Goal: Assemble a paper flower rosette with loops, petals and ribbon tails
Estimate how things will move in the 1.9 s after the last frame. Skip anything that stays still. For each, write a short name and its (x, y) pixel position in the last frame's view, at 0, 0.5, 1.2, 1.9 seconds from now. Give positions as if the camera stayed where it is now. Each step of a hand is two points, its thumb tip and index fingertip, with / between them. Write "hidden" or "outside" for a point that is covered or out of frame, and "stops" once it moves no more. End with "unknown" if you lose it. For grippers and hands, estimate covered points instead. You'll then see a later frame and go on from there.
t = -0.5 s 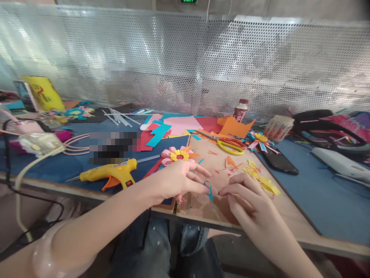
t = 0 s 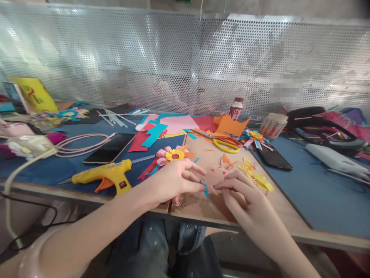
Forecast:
folded teal paper petal: (206, 190) (211, 187) (223, 163) (225, 182)
left hand: (206, 188)/(206, 176) (209, 185)/(210, 174) (220, 162)/(220, 150) (224, 179)/(221, 168)
right hand: (225, 193)/(217, 195) (221, 190)/(218, 193) (223, 217)/(206, 212) (234, 193)/(227, 196)

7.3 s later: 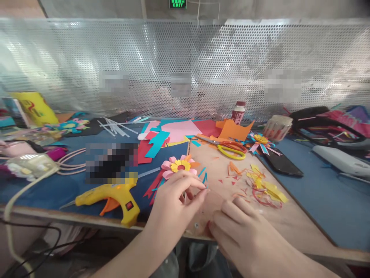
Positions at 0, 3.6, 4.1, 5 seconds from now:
folded teal paper petal: (205, 179) hidden hidden (206, 191)

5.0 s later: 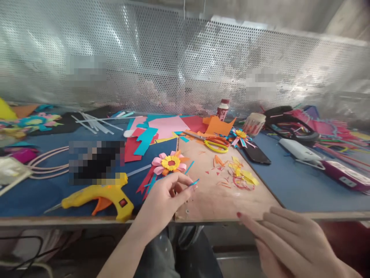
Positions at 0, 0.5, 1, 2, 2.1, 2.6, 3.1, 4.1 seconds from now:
folded teal paper petal: (195, 183) (199, 202) (201, 199) (207, 193) (206, 196) (208, 190) (197, 191) (192, 184)
left hand: (194, 187)/(191, 187) (199, 188)/(195, 195) (206, 210)/(198, 203) (208, 188)/(205, 189) (208, 188)/(205, 189) (208, 188)/(204, 190) (190, 177)/(192, 173) (180, 194)/(190, 188)
right hand: (250, 234)/(232, 218) (220, 179)/(211, 181) (219, 180)/(211, 183) (216, 187)/(207, 185) (215, 190)/(206, 186) (214, 190)/(209, 189) (205, 181)/(200, 184) (207, 188)/(202, 189)

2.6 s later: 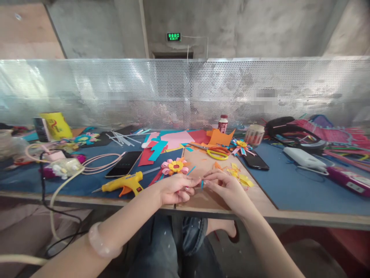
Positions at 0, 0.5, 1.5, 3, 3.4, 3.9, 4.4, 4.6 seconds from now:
folded teal paper petal: (202, 184) (195, 186) (191, 181) (193, 177) stops
left hand: (201, 181)/(198, 182) (188, 172)/(190, 171) (181, 186)/(188, 182) (179, 188)/(191, 178) (181, 188)/(195, 182) stops
right hand: (205, 182)/(203, 183) (201, 178)/(197, 181) (203, 184)/(199, 185) (197, 168)/(197, 173) (205, 168)/(199, 172) (206, 173)/(195, 172) (201, 175)/(191, 177) (200, 177)/(194, 180)

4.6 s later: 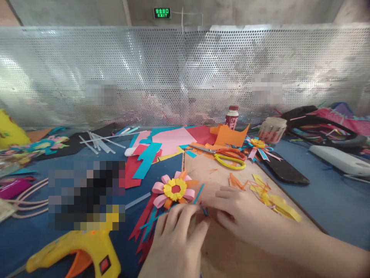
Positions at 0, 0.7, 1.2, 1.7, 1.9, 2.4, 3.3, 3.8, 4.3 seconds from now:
left hand: (185, 238)/(210, 221) (186, 234)/(210, 223) (187, 235)/(208, 225) (185, 237)/(208, 225) (187, 234)/(208, 223) (208, 232)/(208, 223) (204, 227)/(208, 222) stops
right hand: (217, 210)/(208, 217) (222, 209)/(212, 218) (220, 212)/(220, 222) (218, 208)/(208, 211) (211, 205)/(202, 210) unknown

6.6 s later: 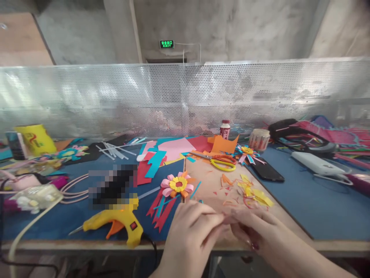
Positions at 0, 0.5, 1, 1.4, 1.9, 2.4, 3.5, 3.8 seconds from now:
thin teal paper strip: (165, 204) (165, 204) (165, 204) (165, 204) (164, 196) (163, 187) (171, 214) (176, 217)
right hand: (230, 210)/(242, 236) (330, 252)/(295, 232) (229, 202)/(220, 203) (170, 203)/(163, 209) (153, 213)/(156, 218) (153, 174)/(158, 181) (176, 212)/(163, 213) (179, 220)/(168, 221)

